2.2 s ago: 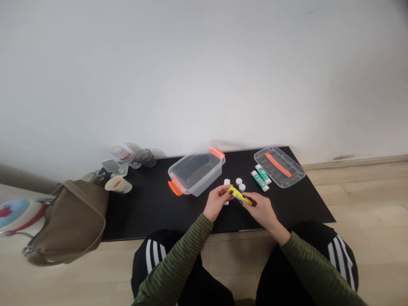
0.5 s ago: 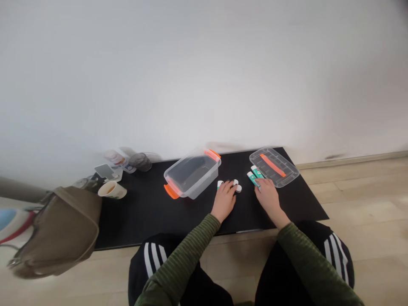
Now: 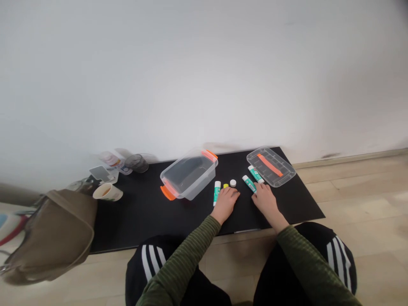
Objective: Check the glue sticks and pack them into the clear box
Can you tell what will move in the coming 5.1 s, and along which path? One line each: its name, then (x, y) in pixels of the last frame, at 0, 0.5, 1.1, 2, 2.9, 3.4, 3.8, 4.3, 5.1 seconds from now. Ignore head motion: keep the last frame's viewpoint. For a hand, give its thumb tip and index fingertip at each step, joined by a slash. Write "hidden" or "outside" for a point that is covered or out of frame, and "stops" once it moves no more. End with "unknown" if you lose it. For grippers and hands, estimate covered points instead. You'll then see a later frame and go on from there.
yellow glue stick: (226, 187) (226, 187) (226, 187) (226, 187) (226, 187) (225, 196) (225, 194) (224, 196) (223, 198)
green and white glue stick: (250, 184) (250, 184) (239, 190) (238, 197) (237, 204) (235, 198) (234, 194) (233, 199) (233, 199)
green and white glue stick: (256, 174) (256, 174) (256, 174) (256, 174) (256, 174) (256, 174) (256, 174) (254, 172) (247, 181)
white glue stick cap: hidden hidden (223, 185) (226, 188) (231, 192) (231, 189) (230, 185) stops
white glue stick cap: (233, 183) (233, 183) (233, 183) (233, 183) (233, 183) (233, 183) (233, 183) (235, 180) (224, 183)
left hand: (235, 198)/(243, 195) (234, 199)/(241, 196) (222, 185)/(222, 181) (227, 190)/(226, 183) (231, 195)/(233, 188) (229, 202)/(231, 191) (228, 203)/(229, 192) (237, 190)/(240, 182) (224, 186)/(224, 180)
right hand: (257, 193)/(254, 185) (251, 191)/(253, 189) (243, 197)/(240, 191) (243, 201)/(239, 192) (239, 210)/(238, 207) (238, 202)/(239, 202) (235, 199)/(237, 199) (256, 183)/(252, 176) (252, 190)/(249, 184)

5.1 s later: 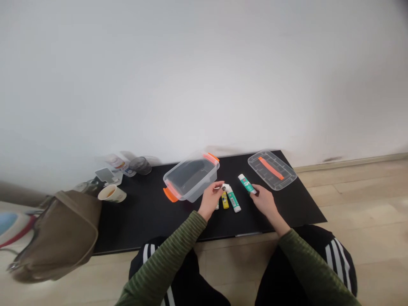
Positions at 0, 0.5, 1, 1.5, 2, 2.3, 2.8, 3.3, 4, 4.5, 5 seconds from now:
green and white glue stick: (233, 200) (233, 200) (233, 200) (233, 200) (233, 200) (233, 200) (233, 200) (233, 200) (233, 200) (234, 197) (208, 175)
green and white glue stick: (247, 184) (234, 194) (234, 197) (233, 199) (226, 202) (221, 209) (172, 176) (168, 186) (161, 205) stops
white glue stick cap: (229, 190) (229, 190) (229, 190) (229, 190) (229, 190) (229, 190) (229, 190) (229, 190) (229, 190) (230, 190) (204, 168)
white glue stick cap: (225, 186) (220, 187) (222, 191) (222, 193) (220, 197) (216, 201) (170, 170) (168, 181) (165, 197) stops
left hand: (225, 189)/(225, 183) (218, 187)/(219, 183) (220, 190)/(221, 184) (221, 193)/(222, 185) (223, 198)/(225, 191) (198, 188)/(200, 178) (172, 179)/(169, 170) (172, 183)/(169, 172) (172, 185)/(169, 175) (172, 189)/(169, 179) (173, 189)/(169, 179)
right hand: (252, 193)/(250, 187) (240, 205)/(237, 194) (244, 204)/(239, 194) (242, 205)/(239, 197) (235, 211)/(232, 204) (229, 214)/(226, 209) (189, 180)/(191, 177) unknown

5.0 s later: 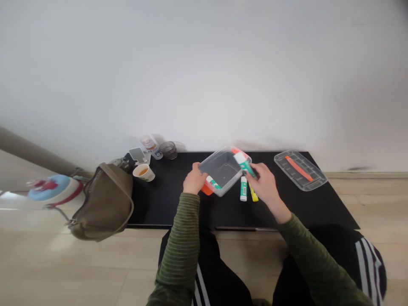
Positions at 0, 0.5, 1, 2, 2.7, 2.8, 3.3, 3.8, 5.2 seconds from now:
yellow glue stick: (254, 193) (254, 193) (254, 193) (257, 187) (260, 182) (259, 173) (224, 176) (223, 178) (268, 193)
green and white glue stick: (245, 165) (218, 180) (218, 180) (220, 183) stops
green and white glue stick: (244, 189) (244, 189) (244, 189) (244, 189) (244, 189) (244, 189) hidden hidden (262, 190)
white glue stick cap: (240, 157) (214, 176) stops
clear box with orange latches: (224, 170) (225, 170) (225, 170) (226, 171) (227, 172) (227, 173) (227, 172) (227, 172) (233, 175)
left hand: (204, 175)/(200, 165) (204, 175)/(201, 166) (204, 175)/(200, 166) (205, 176)/(202, 167) (206, 177)/(202, 168) (206, 177)/(202, 168) (206, 176)/(202, 168) (207, 177)/(202, 168) (211, 178)/(209, 167)
right hand: (246, 174)/(246, 168) (220, 180)/(221, 177) (222, 180)/(219, 178) (256, 189)/(257, 185) (263, 188)/(262, 187) (261, 181)/(261, 179) (227, 176)/(228, 174) (229, 175)/(228, 175) (262, 190)/(264, 188)

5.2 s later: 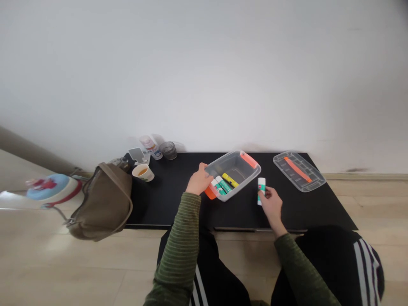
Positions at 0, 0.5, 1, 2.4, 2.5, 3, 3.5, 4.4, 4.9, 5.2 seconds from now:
green and white glue stick: (261, 190) (249, 183) (252, 196) (255, 198) stops
clear box with orange latches: (232, 175) (256, 190) stops
clear lid with orange handle: (299, 171) (299, 171) (299, 171) (300, 168) (301, 167) (332, 135) (264, 188) (258, 188) stops
left hand: (210, 178)/(208, 168) (230, 185)/(231, 172) (230, 185)/(233, 172) (229, 182)/(231, 171) (229, 182)/(231, 171) (231, 177)/(231, 174) (227, 174)/(231, 185) (233, 179)/(231, 181) (238, 190)/(236, 185) (236, 188)/(233, 184)
right hand: (261, 191)/(263, 189) (251, 188)/(252, 185) (253, 200)/(253, 199) (299, 183)/(298, 184) (301, 181)/(299, 182) (387, 172)/(378, 169) (285, 159)/(284, 162) (267, 164)/(267, 167) (282, 183)/(275, 180) (281, 184)/(278, 180)

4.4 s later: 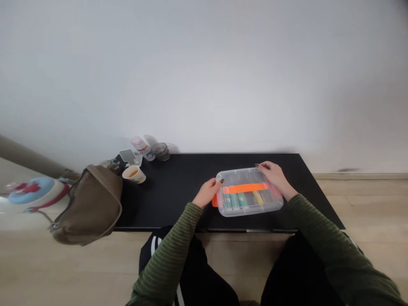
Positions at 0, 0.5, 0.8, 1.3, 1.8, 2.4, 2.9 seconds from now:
left hand: (224, 181)/(222, 183) (227, 192)/(226, 187) (226, 189)/(223, 186) (225, 189)/(221, 182) unknown
right hand: (258, 166)/(259, 169) (272, 184)/(267, 181) (272, 185)/(269, 181) (272, 185)/(273, 177) (270, 185)/(273, 174) (292, 214)/(289, 207) (261, 230)/(264, 231)

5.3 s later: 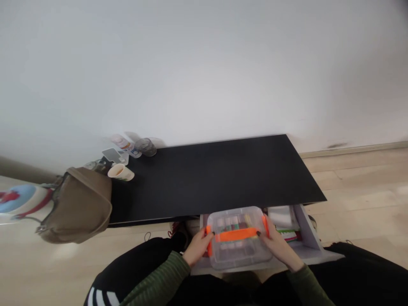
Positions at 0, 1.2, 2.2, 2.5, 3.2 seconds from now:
clear box with orange latches: (237, 241) (232, 224) (227, 218) hidden hidden
clear lid with orange handle: (237, 235) (231, 218) (227, 214) hidden hidden
white drawer: (265, 242) (265, 242) (257, 227) (250, 217) (249, 211)
left hand: (216, 234)/(215, 234) (216, 232)/(215, 216) (234, 248)/(236, 257) unknown
right hand: (259, 231)/(260, 215) (251, 222)/(248, 209) (248, 241)/(248, 249) (245, 229)/(242, 229) (242, 240)/(235, 229)

